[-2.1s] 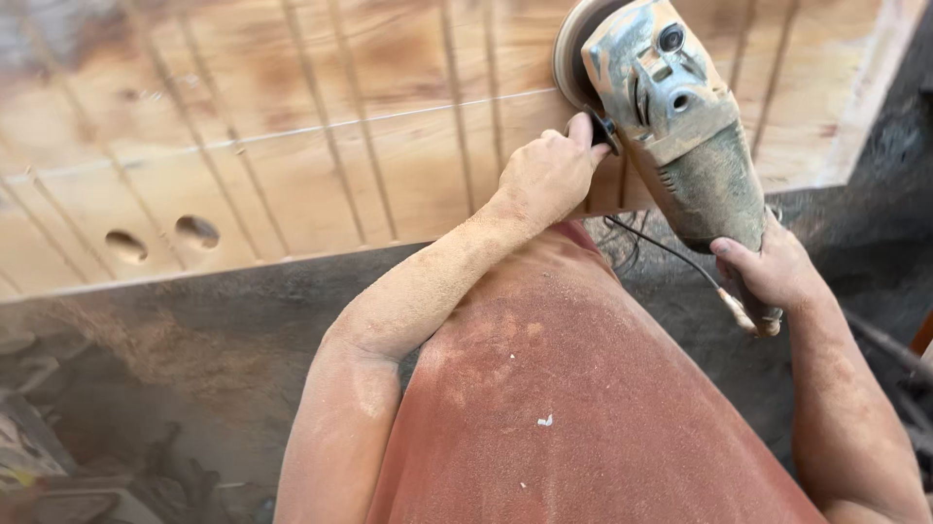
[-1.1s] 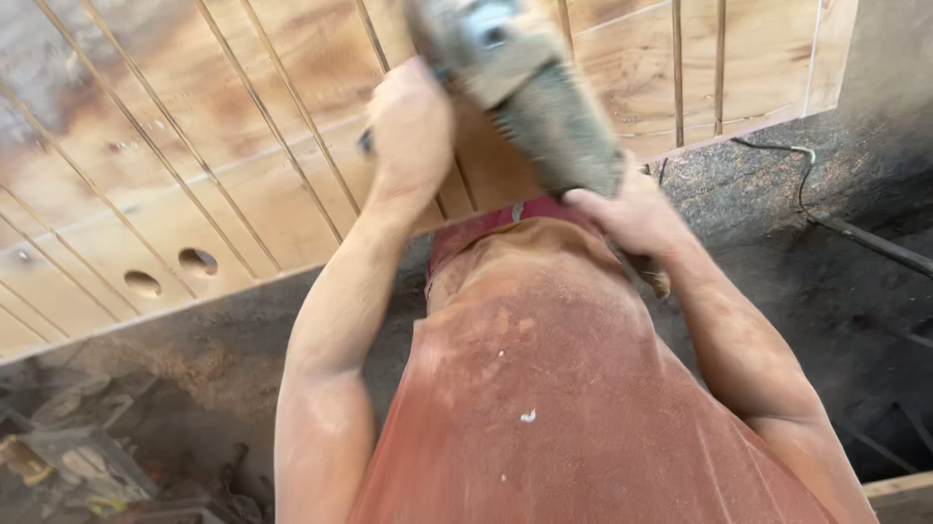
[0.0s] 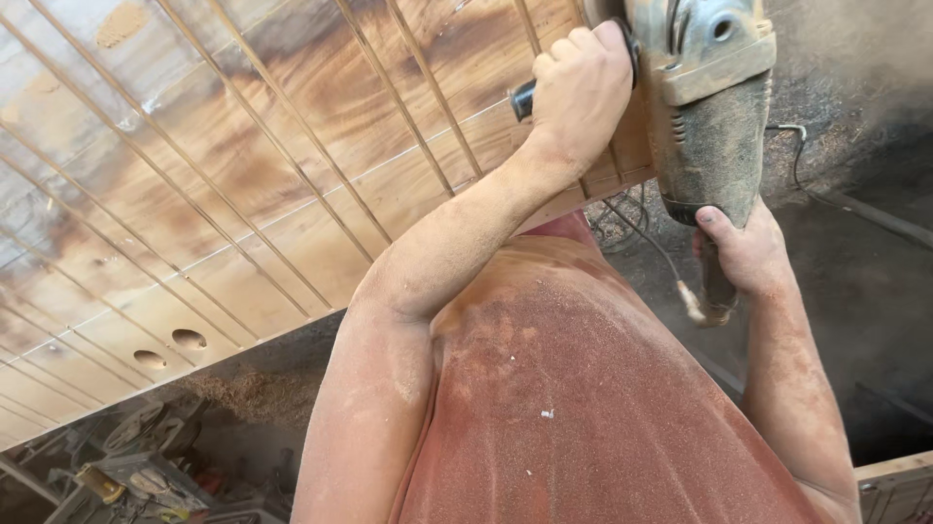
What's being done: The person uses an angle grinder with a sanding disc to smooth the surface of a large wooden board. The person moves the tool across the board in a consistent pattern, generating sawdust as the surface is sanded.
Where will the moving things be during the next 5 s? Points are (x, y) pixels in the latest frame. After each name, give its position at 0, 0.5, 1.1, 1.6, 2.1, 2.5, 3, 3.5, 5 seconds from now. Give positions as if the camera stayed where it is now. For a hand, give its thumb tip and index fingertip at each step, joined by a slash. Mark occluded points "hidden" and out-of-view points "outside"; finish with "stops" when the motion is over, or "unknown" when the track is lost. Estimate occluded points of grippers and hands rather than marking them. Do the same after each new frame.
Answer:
gray angle grinder with sanding disc: (709, 102) (502, 120) (595, 43) (602, 11) (635, 141) (608, 25) (665, 162) (617, 103) (457, 89)
left hand: (599, 52)/(590, 53) (410, 98)/(405, 86) outside outside (567, 75)/(558, 76) outside (603, 77)/(591, 79) (533, 16)/(528, 19) (377, 103)/(348, 81)
right hand: (697, 209)/(711, 198) (542, 238)/(604, 179) (588, 177)/(645, 147) (605, 157)/(653, 119) (610, 243)/(628, 230) (592, 166)/(642, 137) (620, 260)/(661, 241) (576, 220)/(626, 197) (514, 205)/(537, 154)

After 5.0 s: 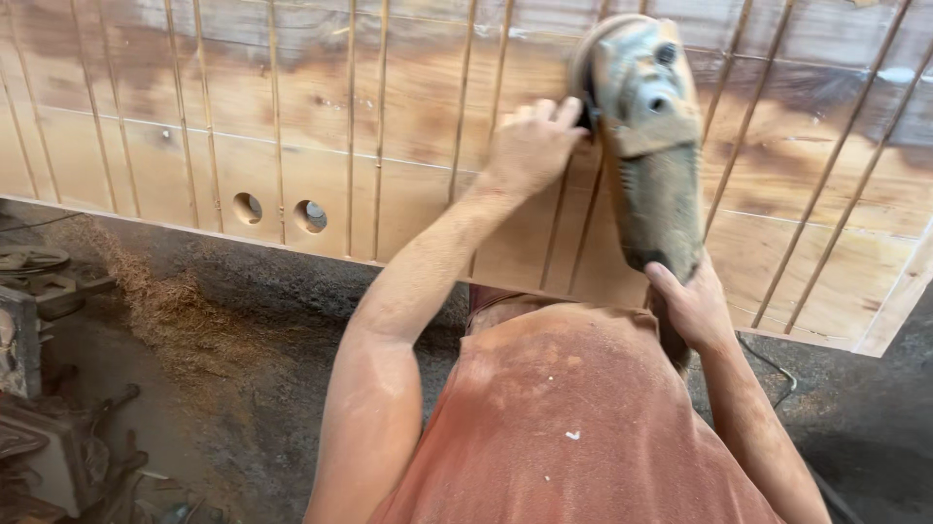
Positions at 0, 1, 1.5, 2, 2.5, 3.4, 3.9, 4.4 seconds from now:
gray angle grinder with sanding disc: (656, 154) (853, 188) (805, 206) (632, 77) (845, 119) (670, 90) outside outside
left hand: (582, 133)/(570, 106) (762, 168)/(734, 145) (727, 148)/(720, 137) (536, 16)/(530, 19) (752, 35)/(741, 37) (578, 21)/(568, 13) (894, 15)/(883, 11) (853, 104)/(857, 97)
right hand: (649, 267)/(679, 237) (834, 302)/(861, 269) (760, 308)/(769, 304) (645, 205)/(696, 166) (827, 238)/(859, 216) (694, 221)/(743, 182) (921, 261)/outside (863, 319)/(865, 320)

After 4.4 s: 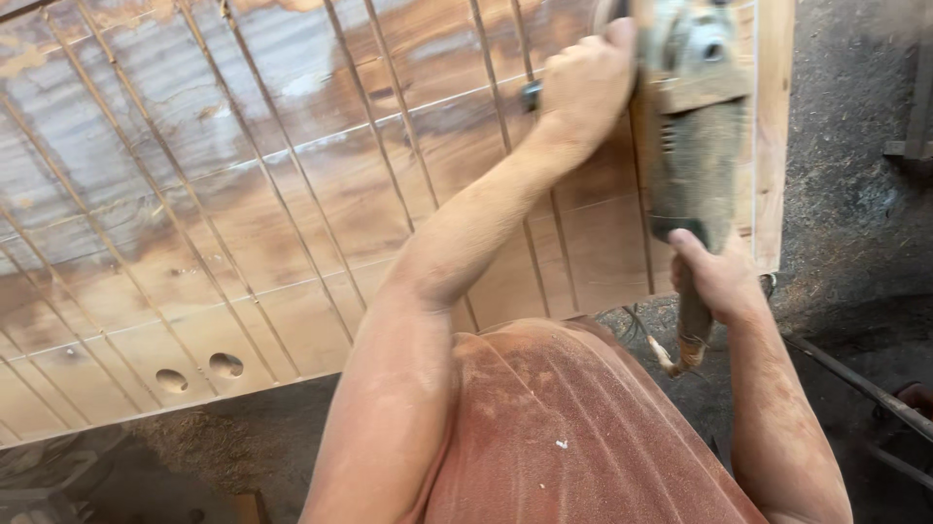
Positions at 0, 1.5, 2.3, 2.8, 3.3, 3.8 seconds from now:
gray angle grinder with sanding disc: (700, 116) (605, 193) (665, 192) (689, 248) (578, 232) (793, 236)
left hand: (602, 46)/(599, 40) (527, 154)/(523, 141) (584, 136)/(583, 120) (617, 205)/(614, 189) (505, 246)/(485, 231) (731, 206)/(702, 179)
right hand: (674, 237)/(687, 234) (635, 298)/(676, 260) (675, 300)/(698, 284) (688, 335)/(702, 316) (635, 321)/(667, 257) (792, 327)/(785, 316)

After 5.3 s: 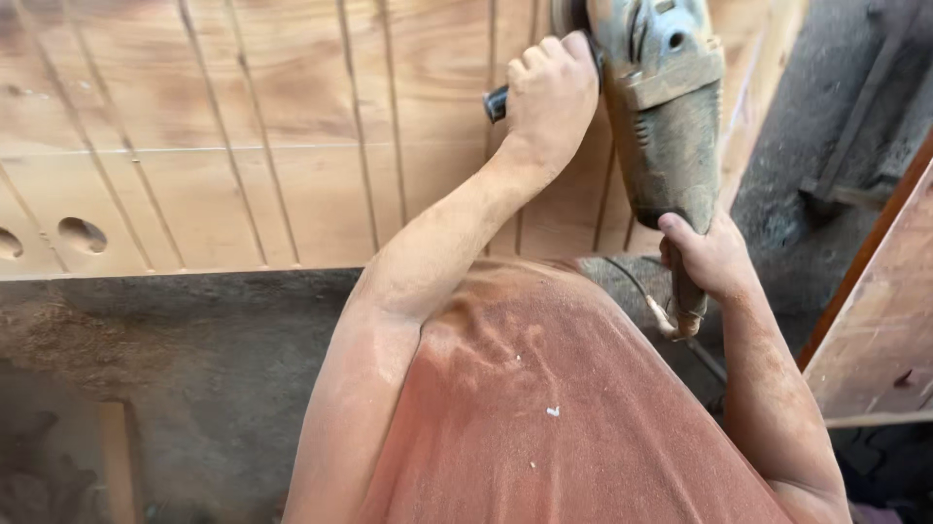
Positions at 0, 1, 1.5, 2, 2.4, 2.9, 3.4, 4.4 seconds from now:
gray angle grinder with sanding disc: (671, 111) (500, 190) (643, 205) (697, 203) (648, 225) (525, 238) (669, 240) (556, 209)
left hand: (567, 56)/(561, 54) (411, 174)/(401, 165) (546, 164)/(537, 162) (625, 146)/(618, 146) (578, 195)/(570, 158) (456, 230)/(440, 214) (606, 218)/(584, 201) (484, 193)/(475, 156)
right hand: (666, 215)/(676, 210) (541, 285)/(582, 234) (646, 294)/(671, 264) (678, 291)/(677, 288) (626, 313)/(630, 302) (557, 328)/(592, 286) (666, 315)/(678, 302) (575, 307)/(605, 267)

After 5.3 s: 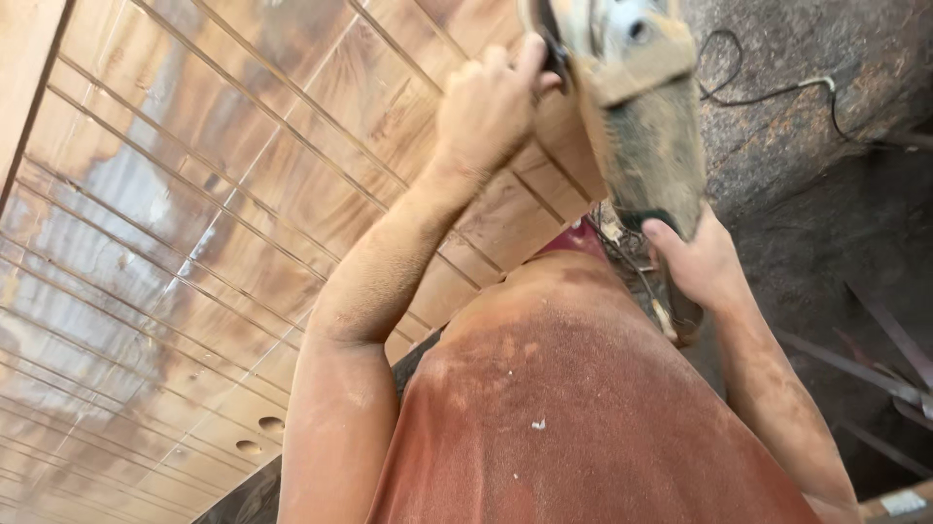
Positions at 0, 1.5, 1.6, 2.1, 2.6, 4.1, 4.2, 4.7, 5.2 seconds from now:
gray angle grinder with sanding disc: (644, 105) (562, 126) (626, 109) (564, 134) (606, 71) (316, 230) (347, 215) (520, 101) (575, 123)
left hand: (551, 74)/(525, 40) (477, 157)/(452, 149) (521, 136)/(495, 130) (472, 150)/(447, 129) (506, 108)/(481, 94) (281, 263)/(278, 266) (294, 242)/(290, 247) (425, 134)/(420, 139) (490, 128)/(485, 129)
right hand: (648, 217)/(667, 200) (633, 210)/(662, 157) (678, 197)/(699, 166) (611, 221)/(634, 185) (660, 169)/(682, 155) (378, 276)/(379, 224) (418, 260)/(428, 214) (610, 164)/(626, 146) (640, 215)/(652, 216)

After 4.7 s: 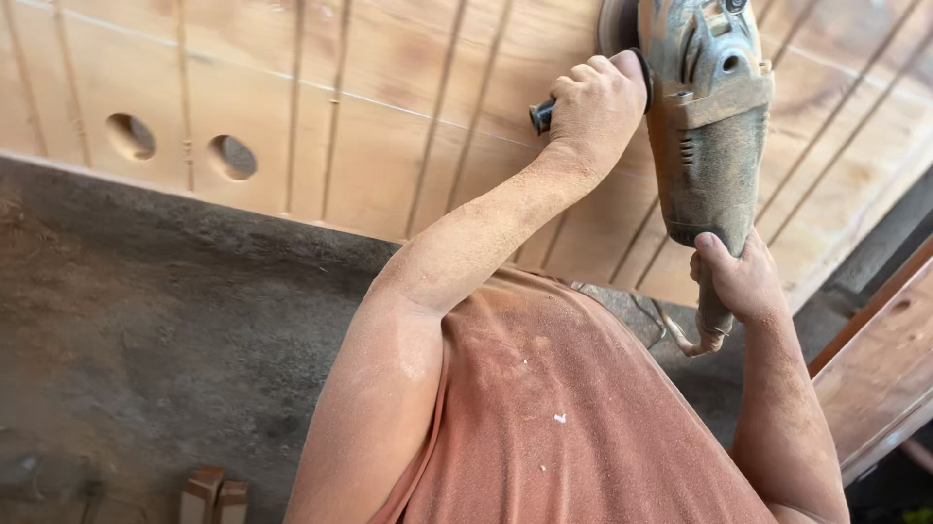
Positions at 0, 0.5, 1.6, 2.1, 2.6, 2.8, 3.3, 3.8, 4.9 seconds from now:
gray angle grinder with sanding disc: (709, 134) (718, 187) (643, 196) (591, 101) (766, 190) (705, 205) (544, 167) (747, 241) (731, 218)
left hand: (604, 78)/(601, 77) (653, 128)/(647, 125) (559, 140)/(555, 142) (474, 56)/(471, 60) (711, 115)/(710, 104) (641, 143)/(637, 142) (440, 139)/(432, 138) (693, 176)/(687, 175) (670, 159)/(668, 153)
right hand: (707, 237)/(712, 233) (681, 288)/(672, 294) (632, 291)/(639, 290) (605, 219)/(629, 199) (714, 283)/(706, 287) (667, 305)/(666, 306) (579, 268)/(617, 225) (701, 321)/(692, 323) (694, 302)/(689, 309)

